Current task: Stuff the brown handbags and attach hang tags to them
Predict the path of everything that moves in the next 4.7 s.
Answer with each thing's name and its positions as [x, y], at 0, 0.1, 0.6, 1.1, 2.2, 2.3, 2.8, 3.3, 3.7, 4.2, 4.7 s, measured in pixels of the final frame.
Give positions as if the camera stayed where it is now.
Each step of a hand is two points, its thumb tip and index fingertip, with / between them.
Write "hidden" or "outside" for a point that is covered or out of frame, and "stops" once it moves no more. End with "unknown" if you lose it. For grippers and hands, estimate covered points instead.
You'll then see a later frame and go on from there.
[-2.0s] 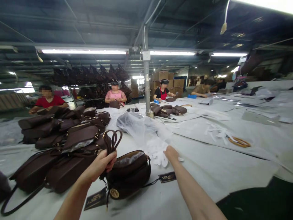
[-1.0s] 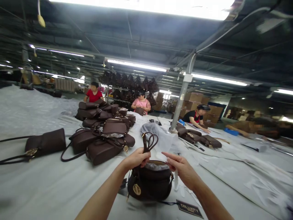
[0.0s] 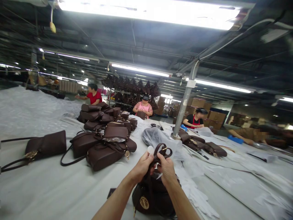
brown handbag with gold medallion: [155, 197] [154, 196] [156, 192] [158, 192] [159, 191] [159, 192] [158, 190] [158, 188] stops
white paper tie strip: [155, 164] [154, 163] [159, 166] [160, 159] [159, 162] [159, 165] [159, 158] [155, 148] [156, 149] [160, 156] [157, 150]
left hand: [156, 155]/[155, 157] [154, 153]/[154, 157] [156, 157]/[157, 163] [157, 159]/[159, 160] [154, 162]/[157, 161] [154, 162]/[156, 161] [157, 165]/[161, 158] [156, 162]/[162, 155] [159, 164]/[163, 156] [152, 167]/[157, 155] [152, 165]/[157, 157]
right hand: [156, 152]/[157, 156] [156, 152]/[156, 156] [157, 168]/[155, 163] [163, 156]/[162, 156] [158, 160]/[157, 160] [159, 158]/[158, 160] [160, 142]/[160, 144] [163, 143]/[163, 142] [161, 158]/[157, 149] [163, 162]/[164, 161] [165, 158]/[164, 155]

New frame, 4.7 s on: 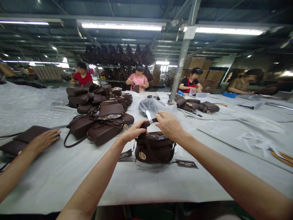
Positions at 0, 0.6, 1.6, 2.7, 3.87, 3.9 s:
white paper tie strip: [149, 118] [146, 117] [151, 120] [154, 126] [156, 131] [156, 131]
left hand: [146, 132]/[150, 124] [144, 131]/[147, 126] [150, 130]/[150, 127] [150, 137]/[154, 134] [148, 138]/[152, 141] [148, 139]/[152, 142]
right hand: [157, 124]/[157, 122] [154, 163]/[149, 158] [158, 139]/[154, 144] [162, 145]/[162, 149] [158, 150]/[153, 148] [158, 150]/[154, 149]

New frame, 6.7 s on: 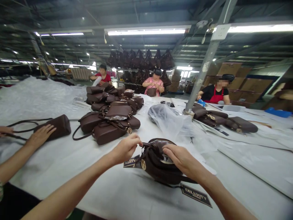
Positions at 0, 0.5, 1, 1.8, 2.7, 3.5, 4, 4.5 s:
brown handbag with gold medallion: [163, 163] [157, 160] [158, 160] [159, 161] [159, 159] [155, 159] [164, 166] [163, 167]
left hand: [139, 145]/[145, 148] [143, 154]/[147, 148] [146, 147]/[150, 146] [144, 148]/[147, 147] [161, 171]/[158, 173] [162, 174]/[160, 176] [154, 160]/[155, 166] [153, 158]/[157, 164]
right hand: [163, 152]/[162, 157] [156, 154]/[153, 154] [160, 150]/[157, 151] [163, 149]/[161, 150] [162, 158]/[155, 156] unknown

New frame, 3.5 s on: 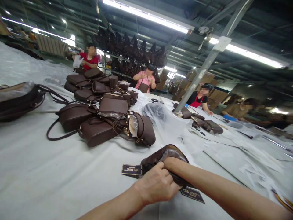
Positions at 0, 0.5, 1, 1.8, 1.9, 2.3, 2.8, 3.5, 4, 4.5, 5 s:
brown handbag with gold medallion: [165, 166] [175, 174] [178, 177] [186, 179] [191, 185] [194, 191] [191, 188] [187, 187] [188, 190] [183, 186] [184, 193]
left hand: [177, 184]/[173, 185] [169, 170]/[168, 175] [169, 168]/[171, 173] [162, 159]/[170, 153] [171, 167]/[177, 161] [197, 181]/[208, 170] [202, 176]/[199, 177] [202, 180]/[204, 183] [200, 181]/[201, 185] [202, 177]/[201, 185] [187, 168]/[189, 175]

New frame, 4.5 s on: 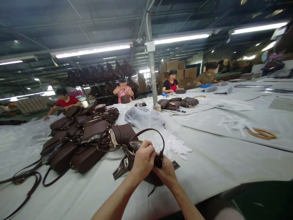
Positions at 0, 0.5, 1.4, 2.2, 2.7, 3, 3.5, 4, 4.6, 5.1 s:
brown handbag with gold medallion: [148, 165] [150, 169] [162, 173] [156, 166] [153, 165] [154, 165] [154, 163] [156, 160] [155, 163] [144, 160]
left hand: [154, 151]/[154, 157] [144, 150]/[145, 154] [146, 154]/[144, 158] [141, 153]/[145, 147] [138, 143]/[140, 146] [134, 139]/[134, 148] [141, 148]/[145, 144] [137, 146]/[141, 147] [138, 139]/[136, 147] [133, 145]/[135, 143]
right hand: [152, 163]/[154, 159] [157, 164]/[160, 150] [173, 168]/[175, 153] [168, 159]/[164, 144] [157, 155]/[155, 143] [156, 153]/[155, 142] [160, 146]/[156, 145] [181, 136]/[176, 133] [167, 145]/[163, 140] [141, 147]/[138, 144]

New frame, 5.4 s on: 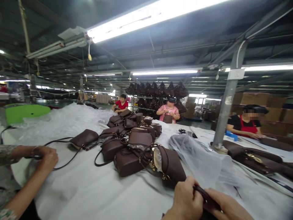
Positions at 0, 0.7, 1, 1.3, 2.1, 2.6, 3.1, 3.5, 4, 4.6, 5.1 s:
brown handbag with gold medallion: [206, 211] outside outside outside outside outside outside outside outside outside outside
left hand: [196, 194]/[201, 193] [201, 196]/[197, 194] [200, 194]/[197, 193] [205, 194]/[199, 194] [207, 201]/[200, 192] [203, 203]/[204, 200] [207, 216]/[198, 196] outside/[210, 215] outside/[211, 218] outside/[215, 207] outside

